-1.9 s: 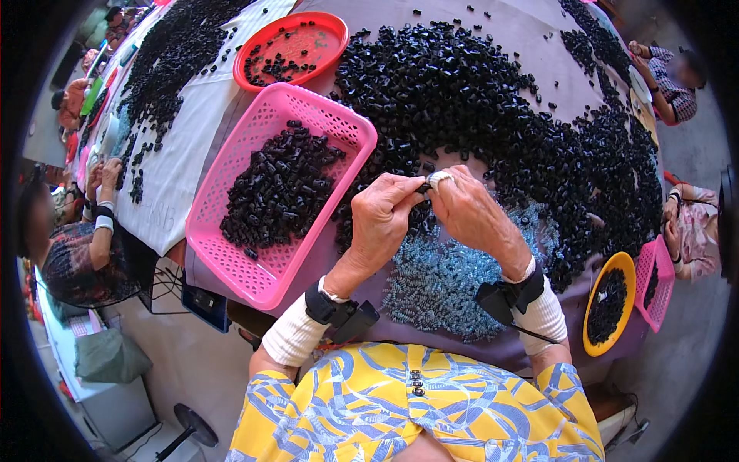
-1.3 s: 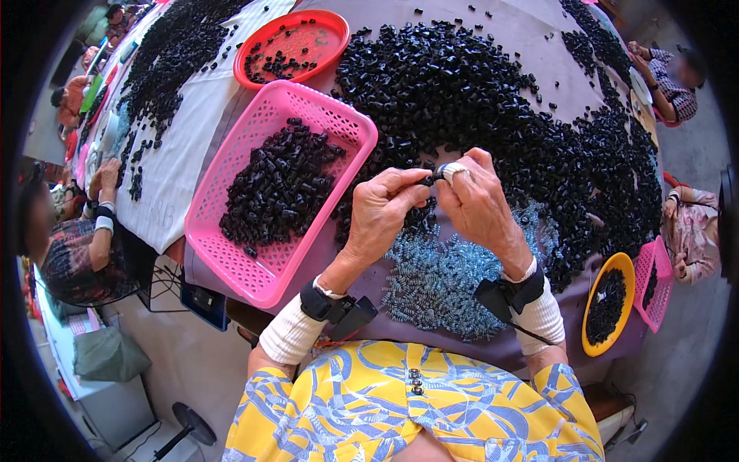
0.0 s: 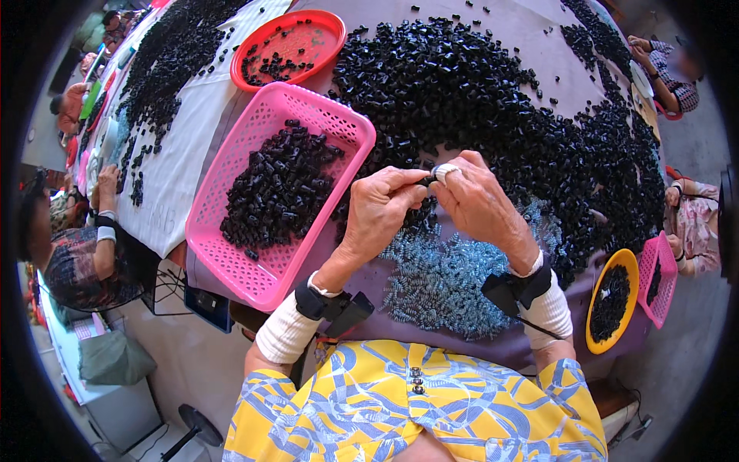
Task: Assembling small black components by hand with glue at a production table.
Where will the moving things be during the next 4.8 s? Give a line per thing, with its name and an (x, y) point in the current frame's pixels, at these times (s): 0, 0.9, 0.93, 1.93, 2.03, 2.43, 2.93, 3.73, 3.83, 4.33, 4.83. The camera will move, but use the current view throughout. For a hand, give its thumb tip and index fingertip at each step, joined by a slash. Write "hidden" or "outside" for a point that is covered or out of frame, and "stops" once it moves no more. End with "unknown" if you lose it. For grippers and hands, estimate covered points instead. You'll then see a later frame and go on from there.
small black plastic housing: (424, 180) (418, 165) (418, 166) (426, 171) (429, 173) (428, 175) (429, 174) (428, 175) stops
left hand: (419, 190)/(426, 175) (417, 169)/(424, 160) (418, 170)/(423, 160) (432, 179)/(432, 167) (434, 180)/(433, 167) (433, 181)/(435, 169) (432, 182)/(433, 165) (425, 183)/(427, 166) (425, 183)/(427, 166) stops
right hand: (436, 190)/(444, 192) (437, 186)/(441, 172) (436, 186)/(440, 173) (452, 180)/(458, 168) (451, 178)/(457, 164) (442, 178)/(449, 169) (445, 178)/(450, 171) (447, 179)/(452, 174) (446, 180)/(452, 175) (442, 182)/(448, 180) (446, 186)/(447, 181)

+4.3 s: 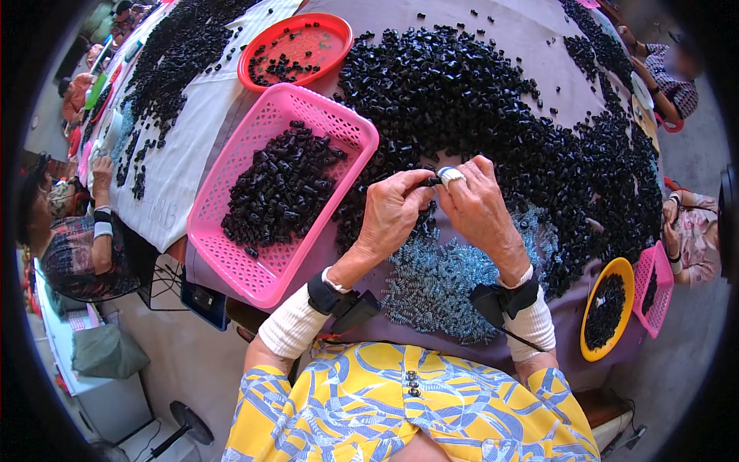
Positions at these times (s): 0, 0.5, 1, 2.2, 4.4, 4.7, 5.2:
left hand: (426, 189)/(431, 176) (423, 192)/(428, 178) (425, 200)/(428, 184) (423, 181)/(433, 198) (405, 178)/(409, 177) (426, 181)/(427, 176) (414, 180)/(420, 176)
right hand: (442, 188)/(447, 186) (446, 192)/(447, 187) (445, 197)/(446, 194) (426, 197)/(442, 187) (442, 181)/(446, 172) (446, 194)/(454, 182) (491, 189)/(492, 182)

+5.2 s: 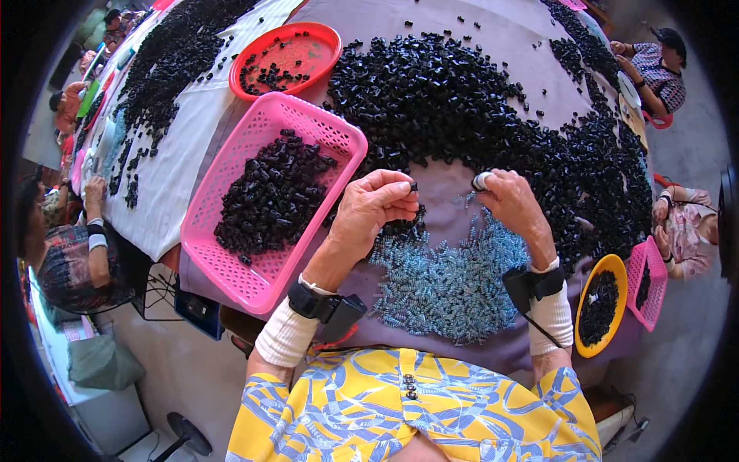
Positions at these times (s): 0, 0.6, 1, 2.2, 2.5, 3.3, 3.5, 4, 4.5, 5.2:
small black plastic housing: (413, 186) (410, 189) (417, 192) (401, 189) (401, 187) (402, 186) (403, 183) (387, 182) (386, 181) (402, 184)
left hand: (403, 185)/(409, 181) (400, 193)/(405, 182) (409, 198)/(414, 182) (402, 195)/(402, 178) (404, 195)/(401, 178) (405, 192)/(402, 178) (403, 191)/(399, 176) (387, 189)/(384, 174) (385, 190)/(383, 174) (400, 190)/(401, 179)
right hand: (480, 192)/(481, 185) (457, 194)/(458, 193) (437, 193)/(450, 191) (409, 184)/(408, 174) (406, 180)/(405, 173) (406, 174)/(409, 180) (406, 176)/(412, 178) (429, 193)/(428, 179) (441, 188)/(441, 181) (417, 197)/(421, 186)

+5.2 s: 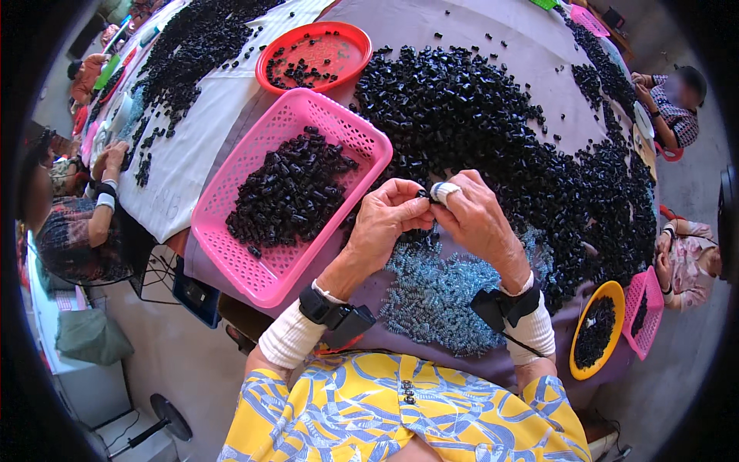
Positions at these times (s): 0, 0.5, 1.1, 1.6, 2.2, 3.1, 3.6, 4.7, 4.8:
left hand: (420, 199)/(420, 189) (422, 198)/(421, 187) (423, 195)/(421, 181) (424, 199)/(427, 181) (418, 197)/(423, 179) (416, 200)/(426, 183) (421, 207)/(427, 188) (422, 193)/(433, 202) (421, 193)/(433, 201)
right hand: (435, 208)/(440, 198) (435, 207)/(440, 191) (439, 202)/(448, 190) (436, 194)/(443, 182) (434, 197)/(439, 187) (437, 195)/(443, 190) (441, 207)/(443, 200) stops

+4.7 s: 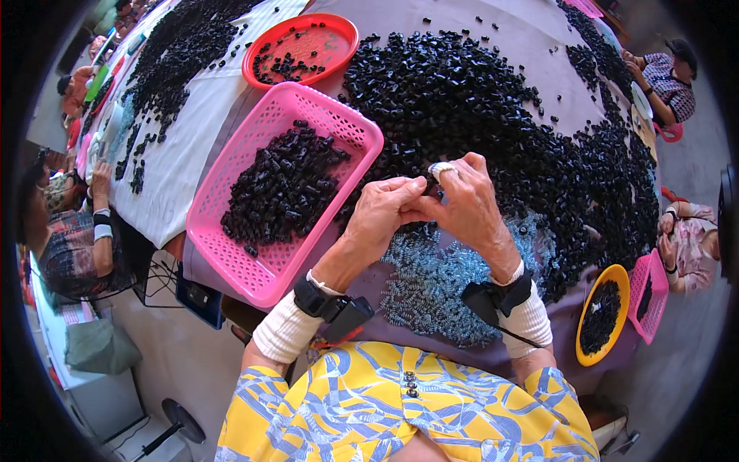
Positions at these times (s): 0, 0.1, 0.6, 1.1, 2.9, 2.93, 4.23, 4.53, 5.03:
small black plastic housing: hidden hidden hidden (411, 175) (409, 180) (408, 181) (418, 189) stops
left hand: (417, 182)/(429, 190) (416, 182)/(428, 190) (413, 182)/(430, 190) (401, 173)/(418, 182) (397, 176)/(407, 176) (397, 176)/(407, 176) (404, 186)/(415, 182) stops
right hand: (421, 193)/(437, 183) (420, 193)/(437, 185) (421, 198)/(437, 195) (427, 185)/(443, 171) (445, 183)/(443, 173) (449, 182)/(448, 173) (472, 199)/(475, 198) (483, 186)/(485, 183) (468, 186)/(470, 189)

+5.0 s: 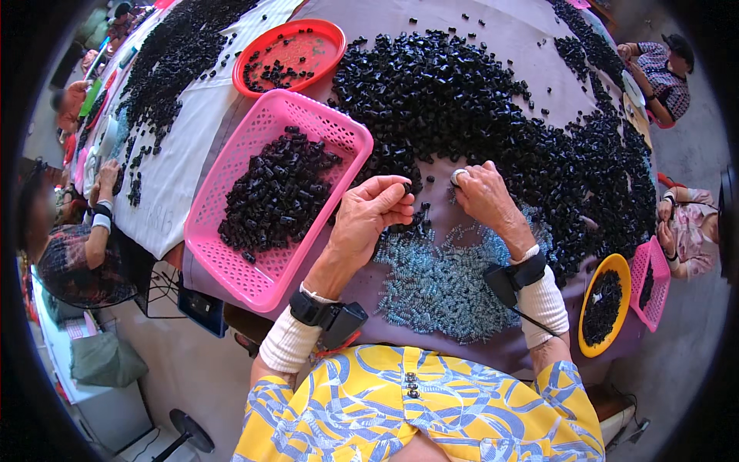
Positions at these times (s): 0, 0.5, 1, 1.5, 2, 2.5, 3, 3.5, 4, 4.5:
small black plastic housing: (408, 188) (425, 195) (421, 194) (413, 189) (412, 190) (413, 196) (403, 181) (403, 179) (404, 168) (397, 164)
left hand: (395, 185)/(405, 181) (417, 195)/(423, 188) (415, 196)/(421, 188) (408, 194)/(412, 182) (406, 195)/(410, 184) (412, 199)/(417, 188) (396, 185)/(401, 176) (397, 183)/(402, 176) (396, 174)/(400, 163) (389, 172)/(392, 161)
right hand: (460, 183)/(462, 185) (442, 195)/(449, 190) (431, 196)/(440, 188) (422, 187)/(426, 179) (419, 188)/(422, 181) (418, 191)/(419, 183) (425, 203)/(424, 197) (430, 188)/(432, 179) (416, 185)/(426, 171) (410, 179)/(418, 177)

